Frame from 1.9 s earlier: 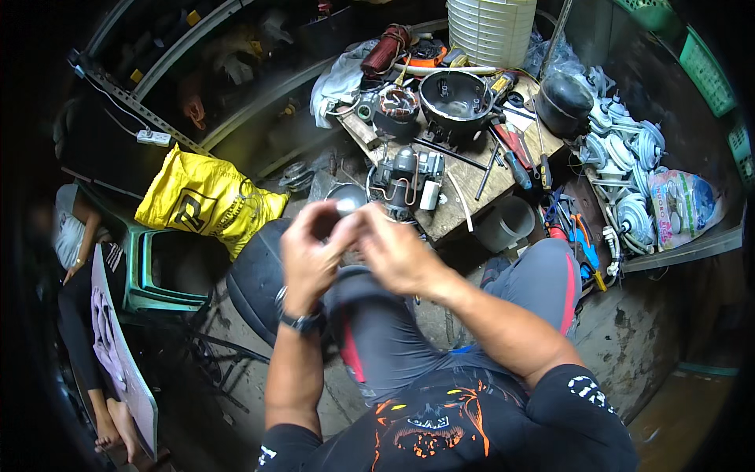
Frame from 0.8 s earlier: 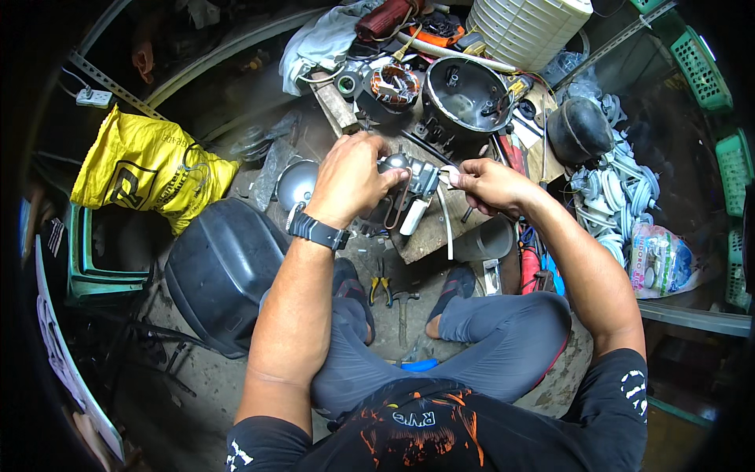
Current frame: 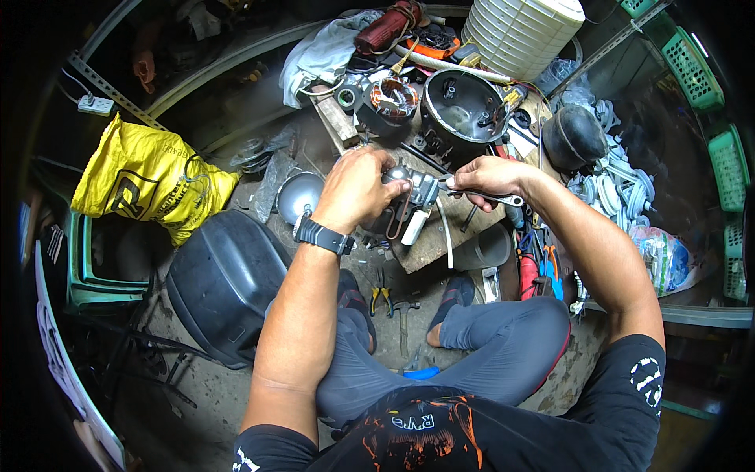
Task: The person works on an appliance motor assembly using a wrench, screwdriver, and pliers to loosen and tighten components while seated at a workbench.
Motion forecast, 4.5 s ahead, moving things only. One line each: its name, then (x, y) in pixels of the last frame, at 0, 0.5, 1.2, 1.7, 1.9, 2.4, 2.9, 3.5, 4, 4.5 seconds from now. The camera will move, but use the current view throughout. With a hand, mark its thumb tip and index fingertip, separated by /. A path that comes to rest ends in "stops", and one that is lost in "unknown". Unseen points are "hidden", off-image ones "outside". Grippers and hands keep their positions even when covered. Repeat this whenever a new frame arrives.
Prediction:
metal compressor motor assembly with white plastic part: (409, 198) (410, 197) (410, 196) (412, 194) (412, 194) (414, 195) (414, 196) (411, 196) (430, 208) (441, 225)
silver adjustable wrench: (480, 194) (477, 190) (476, 181) (480, 176) (479, 176) (479, 177) (477, 184) (474, 183) (482, 202) (498, 208)
left hand: (402, 186)/(386, 166) (404, 187)/(390, 162) (406, 187)/(391, 172) (411, 187)/(395, 174) (410, 187)/(394, 173) (415, 190)/(397, 164) (414, 191)/(400, 168) (412, 190)/(395, 167) (432, 193)/(407, 179) (443, 216)/(419, 200)
right hand: (449, 184)/(459, 196) (448, 184)/(454, 195) (446, 178)/(455, 189) (450, 179)/(459, 187) (446, 182)/(461, 190) (452, 180)/(462, 186) (447, 184)/(459, 196) (445, 183)/(458, 195) (458, 193)/(466, 206) (463, 213)/(472, 222)

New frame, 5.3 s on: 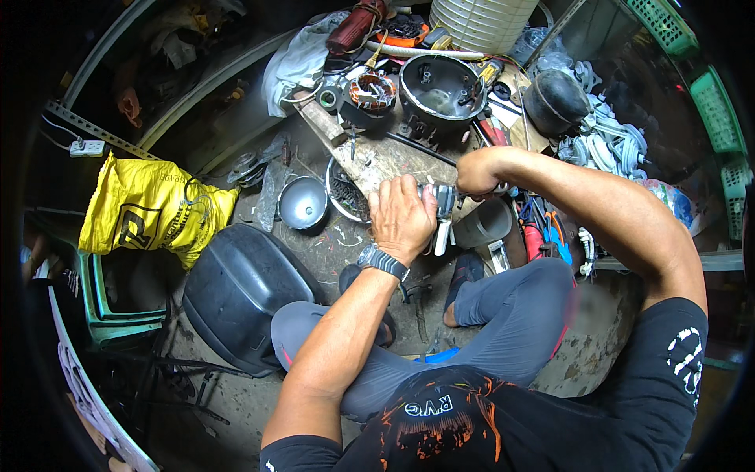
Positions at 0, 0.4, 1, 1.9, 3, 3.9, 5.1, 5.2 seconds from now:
metal compressor motor assembly with white plastic part: (438, 205) (439, 205) (443, 203) (442, 205) (423, 207) (424, 207) (420, 210) (407, 206)
silver adjustable wrench: (478, 194) (488, 176) (488, 181) (492, 185) (457, 206) (458, 151) (442, 148) (424, 143)
left hand: (427, 187)/(413, 188) (430, 188)/(414, 187) (435, 188)/(419, 187) (431, 187)/(416, 181) (405, 192)/(396, 190) (410, 190)/(398, 186) (399, 189)/(388, 183) (389, 190)/(377, 185)
right hand: (463, 193)/(477, 199) (462, 188)/(471, 191) (465, 187)/(482, 194) (468, 188)/(482, 195) (466, 208)/(457, 206) (452, 146)/(444, 166) (430, 149)/(424, 164) (412, 151)/(410, 163)

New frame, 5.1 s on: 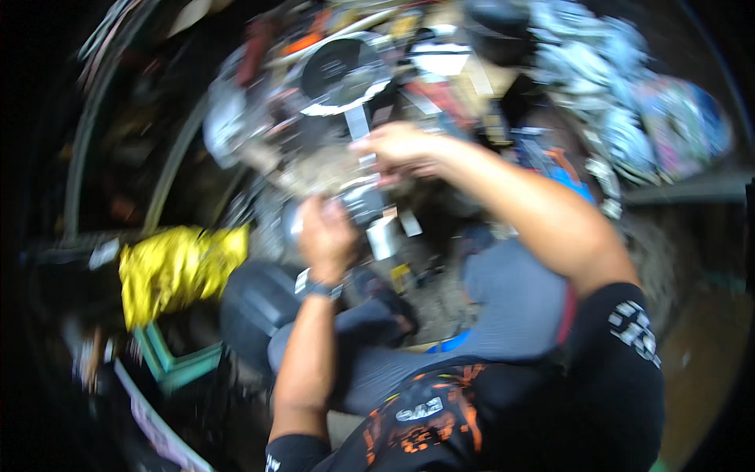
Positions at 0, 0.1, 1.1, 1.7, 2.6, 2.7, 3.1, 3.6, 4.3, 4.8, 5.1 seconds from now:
metal compressor motor assembly with white plastic part: (363, 212) (351, 213) (378, 201) (367, 207) stops
silver adjustable wrench: (361, 139) (342, 142) (426, 182) (413, 174) (430, 173) (431, 172) (431, 172) (432, 169) (419, 160) stops
left hand: (329, 203)/(322, 200) (321, 208)/(314, 205) (357, 185)/(342, 184) (345, 195)/(337, 193) stops
right hand: (345, 149)/(353, 163) (329, 159)/(340, 168) (409, 168)/(410, 178) (422, 177)/(416, 174) (402, 173)/(410, 182) (402, 172)/(411, 180) (395, 174)/(409, 179) (401, 168)/(411, 180) (391, 172)/(404, 178) stops

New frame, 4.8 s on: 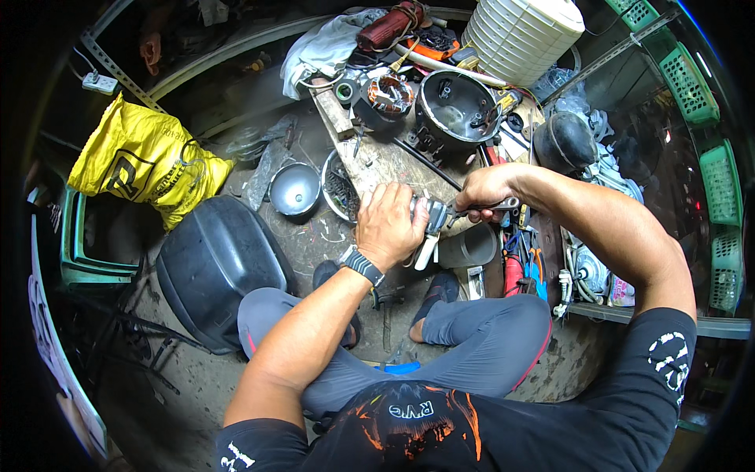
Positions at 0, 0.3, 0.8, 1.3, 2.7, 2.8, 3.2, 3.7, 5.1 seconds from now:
metal compressor motor assembly with white plastic part: (431, 219) (433, 219) (434, 219) (435, 219) (435, 220) (435, 222) (436, 218) (437, 223) (412, 221)
silver adjustable wrench: (484, 208) (484, 207) (488, 208) (488, 208) (480, 218) (478, 221) (484, 209) (463, 214) (481, 206)
left hand: (422, 202)/(409, 195) (424, 202)/(411, 196) (426, 200)/(411, 198) (426, 200)/(411, 197) (425, 203)/(413, 198) (425, 202)/(413, 197) (426, 200)/(414, 181) (426, 201)/(414, 192) (413, 204)/(396, 195)
right hand: (454, 209)/(463, 216) (451, 208)/(466, 216) (456, 208)/(469, 218) (458, 207)/(468, 219) (457, 211)/(476, 227) (457, 212)/(478, 229) (456, 208)/(481, 217) (460, 217)/(482, 224) (484, 213)/(492, 216)

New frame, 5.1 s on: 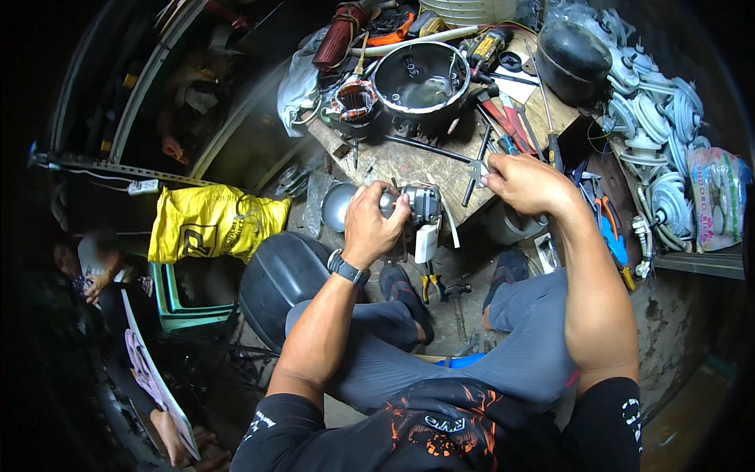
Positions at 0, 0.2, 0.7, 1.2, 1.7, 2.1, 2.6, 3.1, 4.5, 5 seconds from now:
metal compressor motor assembly with white plastic part: (413, 212) (386, 212) (364, 210) (381, 226) (386, 227) (390, 227) (393, 228) (394, 226) (403, 203) (399, 209)
silver adjustable wrench: (481, 173) (474, 188) (449, 188) (424, 203) (421, 199) (429, 200) (459, 233) (458, 237) (453, 176) (419, 162)
left hand: (405, 197)/(390, 192) (363, 180)/(363, 185) (337, 180)/(348, 187) (362, 189)/(377, 193) (369, 191)/(382, 192) (375, 188)/(386, 194) (379, 188)/(389, 195) (380, 187)/(389, 194) (388, 154)/(394, 158) (396, 167)/(398, 157)
right hand: (486, 180)/(501, 180) (484, 193)/(495, 188) (464, 195)/(470, 189) (433, 204)/(435, 212) (428, 204)/(434, 210) (436, 204)/(442, 210) (439, 211)/(437, 222) (437, 210)/(435, 221) (461, 181)/(456, 172) (435, 158)/(435, 155)

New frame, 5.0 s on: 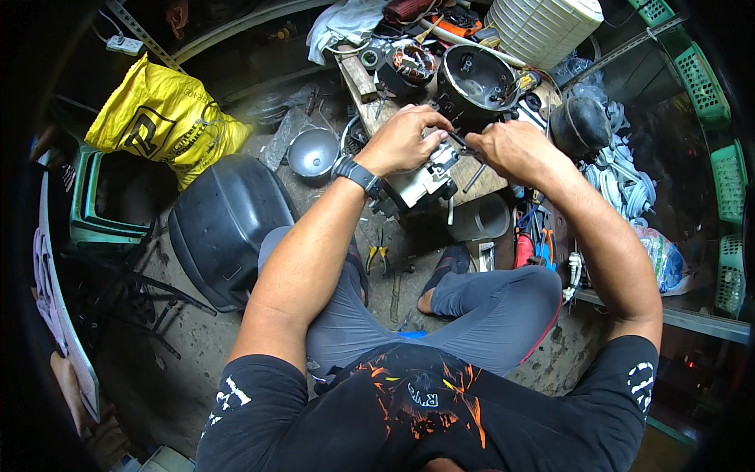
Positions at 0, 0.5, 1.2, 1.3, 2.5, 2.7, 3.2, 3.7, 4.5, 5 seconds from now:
metal compressor motor assembly with white plastic part: (425, 172) (427, 176) (442, 176) stops
silver adjustable wrench: (464, 142) (470, 151) (511, 166) (513, 168) (509, 170) (508, 172) (509, 174) (507, 174) (498, 171) (504, 174)
left hand: (442, 136)/(444, 129) (447, 141)/(449, 133) (456, 136)/(460, 133) (458, 139)/(461, 136) (460, 140)/(462, 139) (460, 140)/(462, 139) (459, 141)/(463, 139) (461, 142)/(463, 141) (458, 141)/(462, 140) (461, 149)/(467, 140)
right hand: (483, 146)/(477, 143) (486, 152)/(483, 153) (480, 159)/(491, 171) (477, 158)/(490, 171) (481, 158)/(493, 176) (480, 159)/(490, 176) (481, 160)/(491, 175) (478, 160)/(489, 176) (476, 161)/(491, 176) (474, 165)/(487, 175)

